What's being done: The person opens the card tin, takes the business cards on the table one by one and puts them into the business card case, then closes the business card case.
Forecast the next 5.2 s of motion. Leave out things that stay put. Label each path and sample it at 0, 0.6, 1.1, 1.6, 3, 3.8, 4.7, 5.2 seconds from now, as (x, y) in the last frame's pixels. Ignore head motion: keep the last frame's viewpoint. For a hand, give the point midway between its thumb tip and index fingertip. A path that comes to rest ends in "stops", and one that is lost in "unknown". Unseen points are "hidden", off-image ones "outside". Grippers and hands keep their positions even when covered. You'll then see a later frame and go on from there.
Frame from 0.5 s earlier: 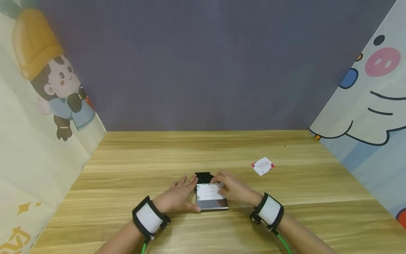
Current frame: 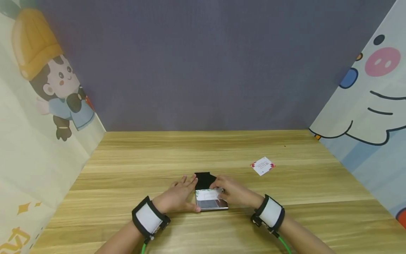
white business card with red flowers: (263, 166) (263, 166) (263, 166) (263, 166) (262, 168) (266, 173) (237, 175) (220, 179)
right hand: (216, 195) (218, 191) (233, 180) (251, 170) (264, 170) (265, 169) (239, 169) (223, 174)

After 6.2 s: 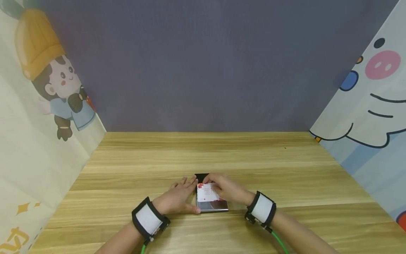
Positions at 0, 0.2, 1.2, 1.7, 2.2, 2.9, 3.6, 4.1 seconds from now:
right hand: (210, 187) (209, 190) (218, 193) (221, 195) (221, 193) (220, 195) (221, 199) (221, 207)

